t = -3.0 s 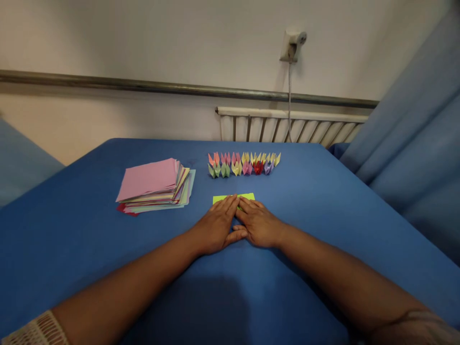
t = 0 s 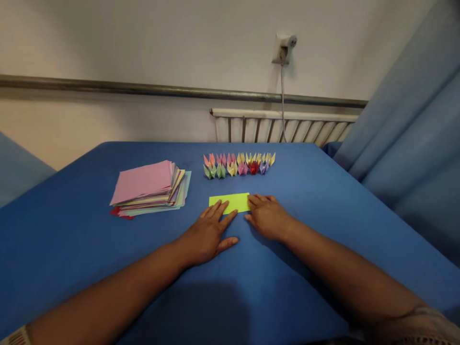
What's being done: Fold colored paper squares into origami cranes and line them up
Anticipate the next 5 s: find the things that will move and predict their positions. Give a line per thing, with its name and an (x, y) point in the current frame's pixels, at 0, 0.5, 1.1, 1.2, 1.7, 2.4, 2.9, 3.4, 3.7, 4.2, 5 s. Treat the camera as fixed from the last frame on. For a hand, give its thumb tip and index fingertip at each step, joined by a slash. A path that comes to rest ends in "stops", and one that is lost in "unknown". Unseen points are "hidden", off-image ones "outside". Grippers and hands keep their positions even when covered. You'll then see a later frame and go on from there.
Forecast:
left hand: (237, 241)/(237, 212) (239, 227)/(241, 208) (238, 217)/(235, 198) (235, 213)/(230, 195) (233, 236)/(224, 206) (217, 211)/(223, 205) (216, 212)/(223, 203) (214, 218)/(223, 216) (219, 214)/(222, 214) (220, 207)/(212, 206) (238, 233)/(229, 202)
right hand: (245, 216)/(245, 206) (244, 207)/(247, 194) (244, 207)/(248, 193) (244, 207)/(248, 193) (244, 208)/(248, 199) (242, 213)/(239, 205) (246, 203)/(241, 201) (254, 206)/(244, 206) (249, 214)/(241, 207) (246, 206)/(248, 191) (231, 233)/(226, 207)

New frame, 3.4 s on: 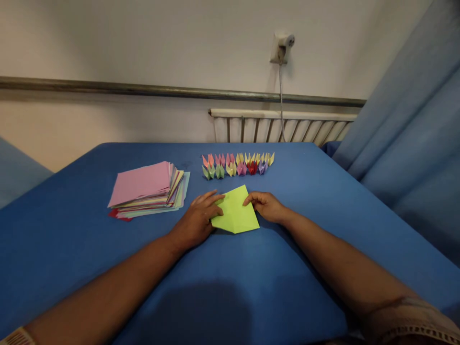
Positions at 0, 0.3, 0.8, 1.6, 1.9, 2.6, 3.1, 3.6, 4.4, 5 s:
lime green paper square: (235, 211) (232, 204) (230, 203) (229, 203) (229, 204) (229, 203) (231, 203) (229, 205) (227, 193) (228, 203)
left hand: (214, 219)/(223, 217) (218, 215)/(222, 215) (219, 208)/(212, 207) (238, 234)/(228, 202) (227, 240)/(215, 209) (231, 248)/(220, 220) (223, 212)/(222, 204) (220, 212)/(219, 193) (216, 201)/(215, 204) (222, 209)/(219, 209)
right hand: (253, 206)/(243, 206) (249, 215)/(241, 207) (246, 206)/(247, 191) (230, 234)/(225, 208) (231, 232)/(234, 203) (233, 225)/(241, 198) (244, 201)/(249, 187) (242, 208)/(243, 188) (242, 197)/(243, 201) (237, 206)/(240, 210)

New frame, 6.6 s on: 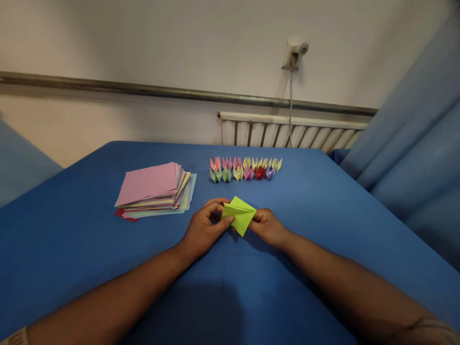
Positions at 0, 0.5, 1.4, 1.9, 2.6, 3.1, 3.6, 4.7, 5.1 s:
lime green paper square: (239, 215) (239, 215) (239, 224) (234, 222) (239, 210) (237, 203) (235, 202) (235, 207) (236, 212)
left hand: (234, 218)/(229, 218) (233, 219)/(226, 220) (237, 221)/(234, 225) (229, 210)/(228, 219) (232, 219)/(239, 214) (230, 222)/(236, 207) (232, 219)/(233, 206) (232, 212)/(225, 212) (230, 211)/(221, 201)
right hand: (238, 222)/(233, 225) (239, 229)/(235, 216) (242, 217)/(242, 219) (240, 220)/(242, 219) (243, 212)/(245, 205) (246, 212)/(250, 187) (248, 214)/(240, 202) (244, 218)/(248, 212) (238, 221)/(240, 220)

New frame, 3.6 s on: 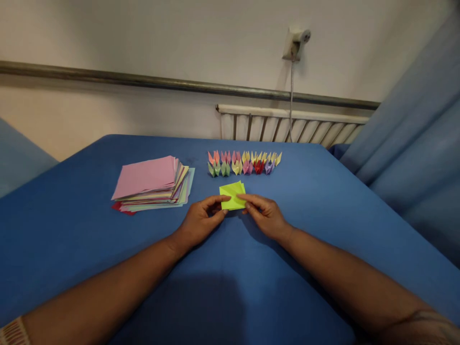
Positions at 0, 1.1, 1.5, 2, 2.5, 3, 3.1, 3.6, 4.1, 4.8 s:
lime green paper square: (233, 196) (233, 201) (233, 205) (234, 207) (236, 215) (245, 208) stops
left hand: (229, 212)/(230, 199) (229, 205)/(222, 206) (228, 204)/(218, 194) (232, 208)/(229, 207) (234, 209)/(230, 192) (235, 221)/(244, 212) (235, 221)/(244, 211) (242, 221)/(242, 210) (238, 215)/(242, 213) (236, 215)/(242, 212)
right hand: (246, 207)/(238, 195) (242, 211)/(246, 205) (235, 214)/(237, 213) (232, 221)/(233, 216) (237, 208)/(245, 208) (253, 208)/(248, 195) (257, 212)/(246, 199) (254, 218)/(249, 210) (250, 211)/(253, 213) (250, 211)/(245, 208)

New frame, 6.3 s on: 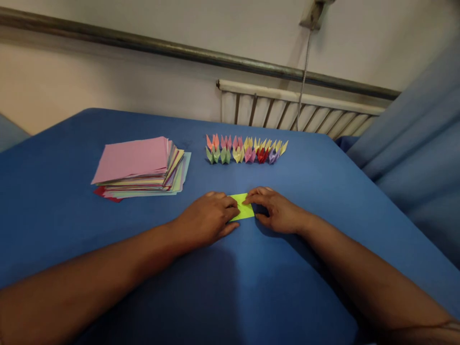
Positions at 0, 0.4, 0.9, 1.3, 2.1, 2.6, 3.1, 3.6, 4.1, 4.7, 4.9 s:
lime green paper square: (242, 206) (238, 202) (238, 201) (237, 201) (237, 197) (236, 198) (237, 197) (238, 196) (241, 198) (235, 200) (238, 200)
left hand: (238, 224)/(239, 218) (229, 210)/(234, 209) (243, 217)/(237, 218) (240, 218)/(236, 213) (237, 208)/(236, 210) (230, 206)/(234, 202) (232, 218)/(240, 209) (235, 217)/(242, 211) (239, 211)/(242, 209) (234, 206)/(227, 197) (235, 207)/(230, 200)
right hand: (260, 215)/(242, 206) (254, 216)/(242, 205) (244, 215)/(243, 207) (245, 215)/(243, 211) (246, 204)/(246, 207) (247, 203)/(246, 204) (250, 211)/(244, 211) (250, 210)/(243, 210) (250, 201)/(247, 195) (244, 210)/(245, 208) (244, 210)/(245, 208)

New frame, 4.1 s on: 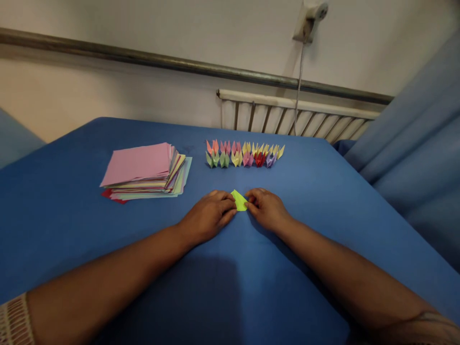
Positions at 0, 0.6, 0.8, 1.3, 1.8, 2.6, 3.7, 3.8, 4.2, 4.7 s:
left hand: (236, 213)/(240, 211) (232, 208)/(225, 200) (232, 209)/(228, 203) (234, 205)/(232, 191) (238, 206)/(235, 193) (232, 196)/(227, 201) (229, 192)/(232, 204) (231, 195)/(233, 206) (238, 210)/(236, 186) (233, 202)/(232, 183)
right hand: (247, 204)/(245, 197) (241, 212)/(242, 211) (241, 212)/(242, 211) (240, 211)/(243, 210) (236, 204)/(241, 211) (240, 205)/(237, 205) (239, 204)/(241, 204) (237, 206)/(242, 206) (247, 191)/(245, 205) (251, 190)/(245, 199)

